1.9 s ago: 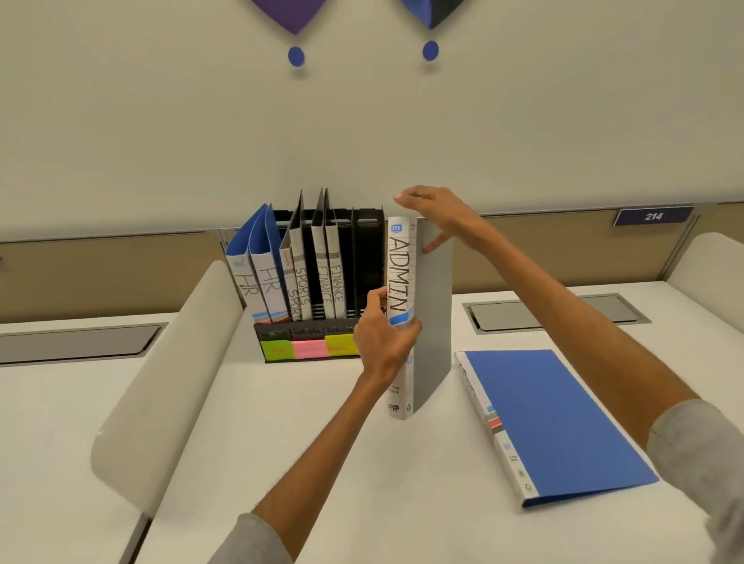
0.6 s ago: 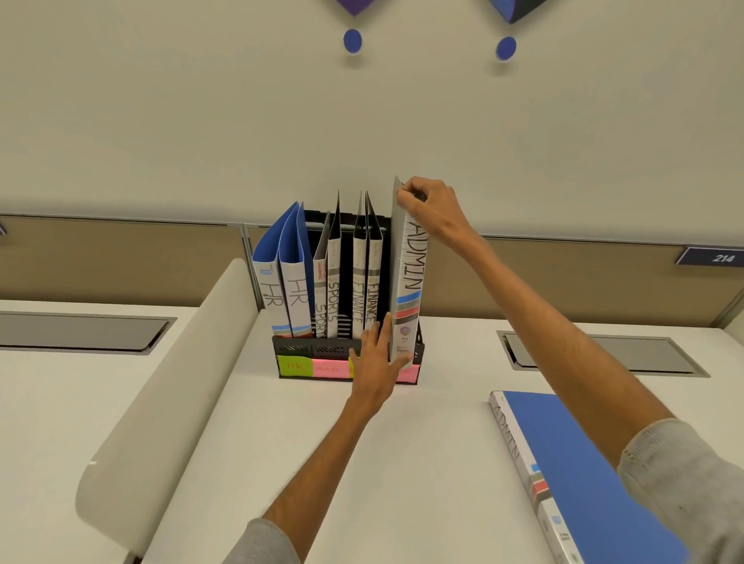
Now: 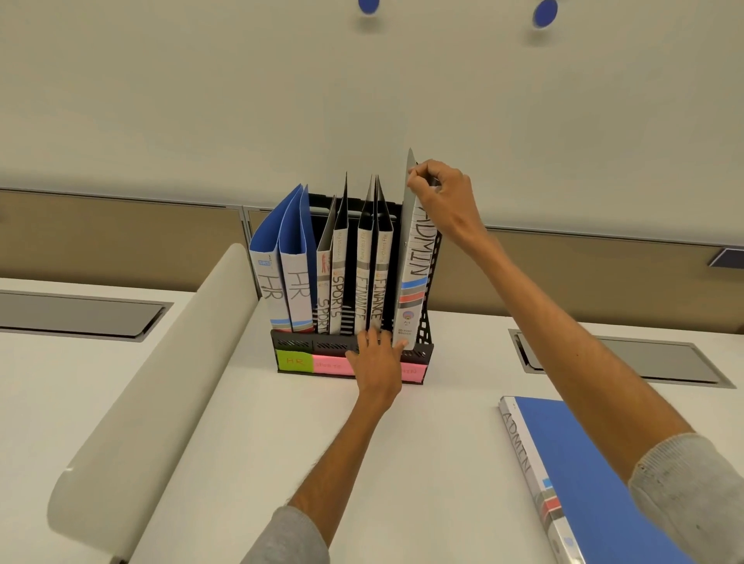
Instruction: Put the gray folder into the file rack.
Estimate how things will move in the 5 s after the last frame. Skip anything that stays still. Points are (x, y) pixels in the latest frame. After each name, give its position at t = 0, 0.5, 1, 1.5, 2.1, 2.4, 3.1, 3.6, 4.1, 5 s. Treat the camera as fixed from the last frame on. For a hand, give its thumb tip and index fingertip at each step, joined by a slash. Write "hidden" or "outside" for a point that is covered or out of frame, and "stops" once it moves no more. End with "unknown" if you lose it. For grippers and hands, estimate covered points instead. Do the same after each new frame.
gray ADMIN folder: (413, 258) (415, 252) (418, 248) (420, 248) (419, 247) (417, 255) (420, 258) (417, 257) (418, 259) (406, 284)
left hand: (398, 342)/(385, 337) (398, 334)/(382, 337) (403, 335)/(385, 335) (404, 337)/(386, 323) (395, 337)/(388, 336) (417, 342)/(388, 332) (416, 336)/(389, 341) (414, 333)/(389, 339) (418, 337)/(393, 340) (419, 349)/(393, 333)
right hand: (414, 180)/(410, 190) (427, 185)/(423, 192) (432, 187)/(427, 188) (437, 190)/(431, 193) (431, 196)/(427, 196) (424, 204)/(417, 206) (418, 205)/(406, 207) (407, 194)/(401, 205) (409, 204)/(401, 210) (393, 242)/(402, 215)

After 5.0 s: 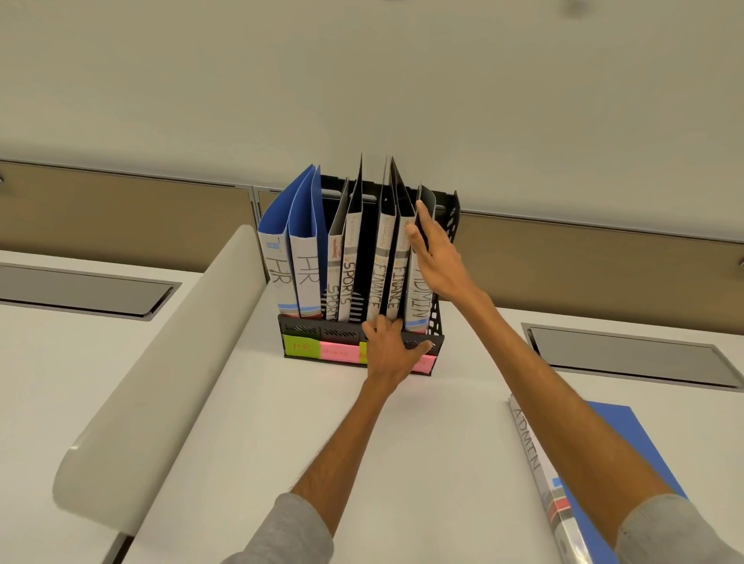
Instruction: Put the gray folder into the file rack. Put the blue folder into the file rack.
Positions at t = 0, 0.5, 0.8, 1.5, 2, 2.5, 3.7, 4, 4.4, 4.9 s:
blue ADMIN folder: (575, 494) (575, 494) (575, 494) (575, 494) (575, 494) (580, 489) (560, 477) (558, 447) (543, 388) (514, 325)
left hand: (430, 341)/(404, 323) (430, 337)/(408, 314) (417, 350)/(407, 320) (467, 409)/(460, 386) (548, 454)/(522, 428) (607, 506)/(533, 469) (597, 508)/(544, 464) (598, 482)/(555, 443) (600, 438)/(551, 387) (563, 393)/(538, 349)
right hand: (409, 228)/(419, 200) (413, 247)/(431, 217) (414, 243)/(442, 216) (527, 342)/(502, 349) (616, 441)/(607, 454) (676, 522)/(697, 513) (642, 525)/(683, 518) (639, 500)/(663, 485) (628, 417)/(636, 388) (689, 233)/(664, 206)

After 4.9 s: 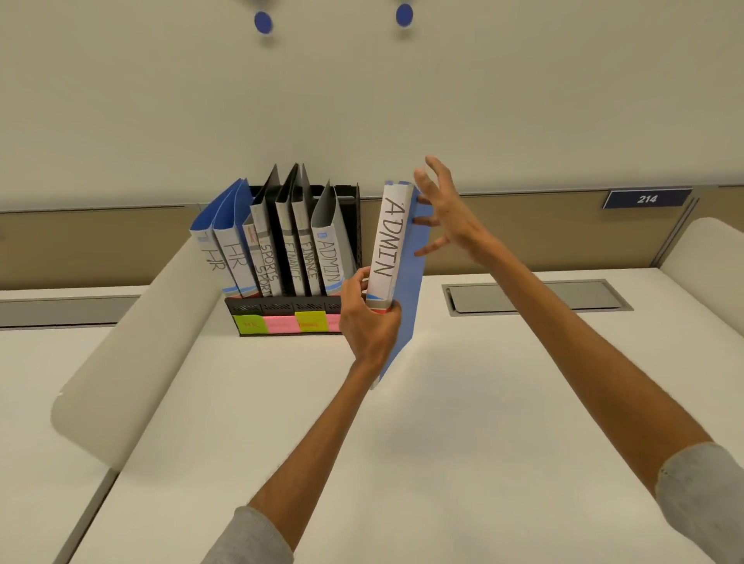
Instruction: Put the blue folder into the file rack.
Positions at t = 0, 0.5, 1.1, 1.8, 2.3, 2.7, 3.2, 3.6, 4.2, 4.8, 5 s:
blue ADMIN folder: (398, 273) (307, 234) (309, 233) (326, 227) (320, 214) stops
left hand: (395, 299)/(369, 270) (340, 268)/(310, 242) (348, 284)/(323, 271) (349, 298)/(322, 285) (349, 285)/(322, 287) (342, 291)/(320, 288) (356, 292)/(325, 290) (353, 290)/(323, 293) (342, 289)/(324, 291) (357, 286)/(320, 290) (356, 286)/(322, 290)
right hand: (416, 174)/(425, 162) (310, 144)/(315, 149) (310, 172)/(309, 178) (318, 160)/(317, 165) (325, 166)/(324, 165) (327, 167)/(329, 167) (330, 164)/(332, 166) (323, 165)/(325, 165) (323, 164)/(323, 166) (309, 167)/(311, 169) (321, 167)/(323, 168)

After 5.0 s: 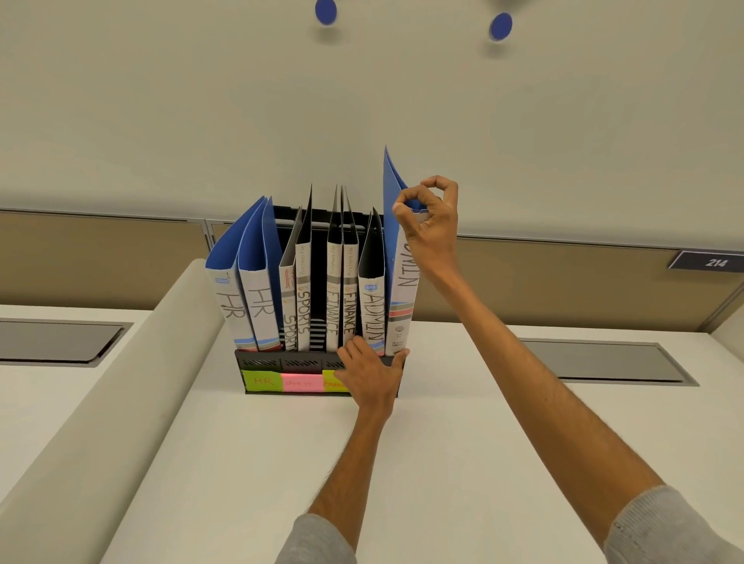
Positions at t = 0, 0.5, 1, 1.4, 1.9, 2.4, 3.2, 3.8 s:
blue ADMIN folder: (401, 265) (397, 267) (399, 263) (399, 269) (400, 271) (397, 273) (395, 300) (399, 293)
left hand: (407, 348)/(360, 347) (416, 344)/(357, 348) (409, 345)/(363, 342) (406, 343)/(364, 349) (405, 349)/(364, 349) (406, 348)/(360, 347) (409, 371)/(361, 352) (398, 375)/(358, 341)
right hand: (397, 205)/(399, 206) (384, 210)/(385, 211) (392, 209)/(390, 208) (395, 212)/(391, 214) (383, 192)/(377, 207) (375, 202)/(375, 218) (386, 242)/(379, 240) (402, 242)/(403, 227)

